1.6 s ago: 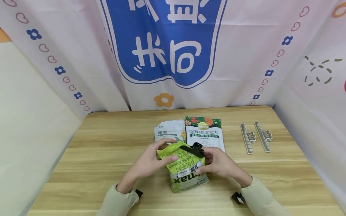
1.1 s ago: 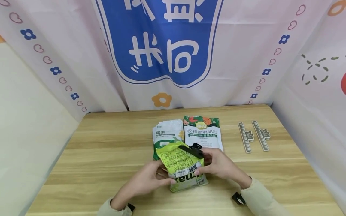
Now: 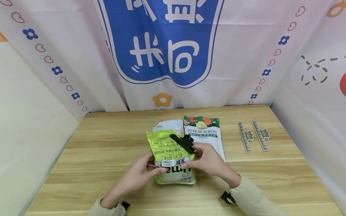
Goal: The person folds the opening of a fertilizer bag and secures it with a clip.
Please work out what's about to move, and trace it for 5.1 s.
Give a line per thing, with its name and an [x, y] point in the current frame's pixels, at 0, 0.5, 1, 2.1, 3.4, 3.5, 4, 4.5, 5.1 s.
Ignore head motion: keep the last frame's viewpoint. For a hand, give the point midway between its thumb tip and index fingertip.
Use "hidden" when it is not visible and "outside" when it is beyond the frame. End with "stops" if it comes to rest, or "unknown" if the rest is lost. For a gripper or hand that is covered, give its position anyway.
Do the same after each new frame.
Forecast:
lime-green fertilizer bag with black clip: [172, 157] [160, 145] [147, 138] [128, 142] [125, 142] stops
left hand: [162, 160] [147, 150] [134, 140] [115, 141] [112, 140] [113, 141] [112, 139] [108, 136] [114, 131]
right hand: [179, 161] [169, 154] [154, 146] [133, 145] [127, 146] [127, 146] [129, 145] [134, 142] [148, 138]

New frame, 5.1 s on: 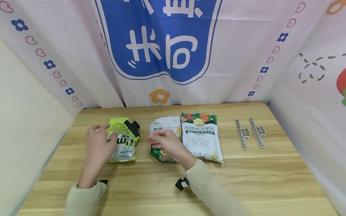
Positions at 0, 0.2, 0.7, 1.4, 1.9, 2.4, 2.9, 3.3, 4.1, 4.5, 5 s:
green and white urea fertilizer pouch: [165, 139] [165, 139] [165, 139] [166, 139] [166, 139] [165, 139] [162, 137] [161, 138] [164, 148] [166, 153] [169, 154]
left hand: [109, 128] [121, 126] [143, 128] [148, 131] [147, 131] [151, 134] [151, 133] [146, 130] [146, 132] [148, 136] [150, 137]
right hand: [144, 136] [153, 132] [172, 124] [173, 128] [169, 131] [166, 129] [171, 127] [173, 127] [174, 134] [177, 138] [184, 132]

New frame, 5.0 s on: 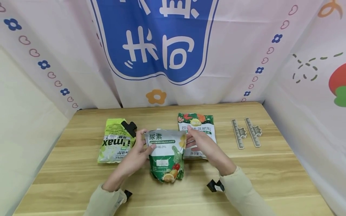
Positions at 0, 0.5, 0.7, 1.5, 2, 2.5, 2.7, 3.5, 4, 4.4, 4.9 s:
left hand: [147, 138] [148, 140] [149, 142] [150, 139] [156, 142] [160, 144] stops
right hand: [181, 132] [174, 128] [171, 132] [169, 141] [169, 142] [167, 143] [168, 144] [169, 142] [175, 136] [181, 133] [189, 131]

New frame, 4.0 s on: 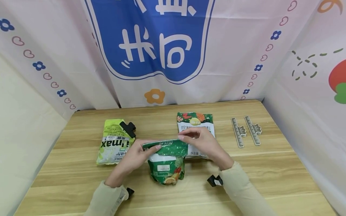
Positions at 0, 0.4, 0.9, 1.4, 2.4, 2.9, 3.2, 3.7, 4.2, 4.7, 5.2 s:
piano-key patterned clip: [238, 132] [238, 132] [238, 132] [238, 132] [238, 132] [238, 132] [237, 134] [237, 134] [237, 134] [235, 132] [226, 125]
right hand: [174, 136] [180, 133] [188, 131] [199, 127] [222, 120] [229, 122] [234, 125] [235, 129] [236, 132] [233, 127] [224, 119]

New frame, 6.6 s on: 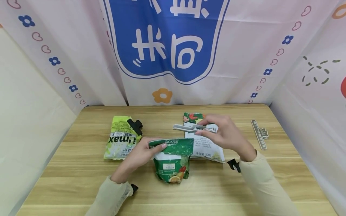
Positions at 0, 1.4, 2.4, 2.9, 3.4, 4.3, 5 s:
piano-key patterned clip: [192, 128] [173, 138] [171, 141] stops
left hand: [164, 145] [164, 143] [161, 138] [161, 139] [162, 140] [162, 141] [163, 145]
right hand: [192, 132] [172, 136] [165, 137] [164, 138] [165, 138] [163, 138] [164, 136]

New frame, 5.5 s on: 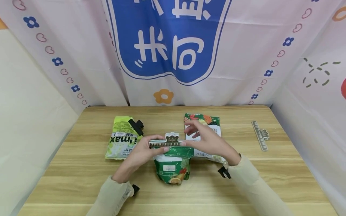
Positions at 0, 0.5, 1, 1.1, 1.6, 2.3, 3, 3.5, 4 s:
green and white urea fertilizer pouch: [172, 161] [172, 162] [172, 162] [172, 162] [172, 163] [172, 162] [170, 161] [166, 152] [165, 143]
piano-key patterned clip: [172, 142] [171, 144] [171, 143] [171, 143] [170, 143] [170, 143] [170, 139] [166, 128] [166, 121]
left hand: [164, 144] [163, 146] [161, 146] [161, 147] [163, 161] [163, 163] [159, 163] [154, 149] [150, 141]
right hand: [177, 133] [178, 149] [173, 159] [173, 159] [174, 161] [174, 160] [173, 159] [171, 147] [172, 135]

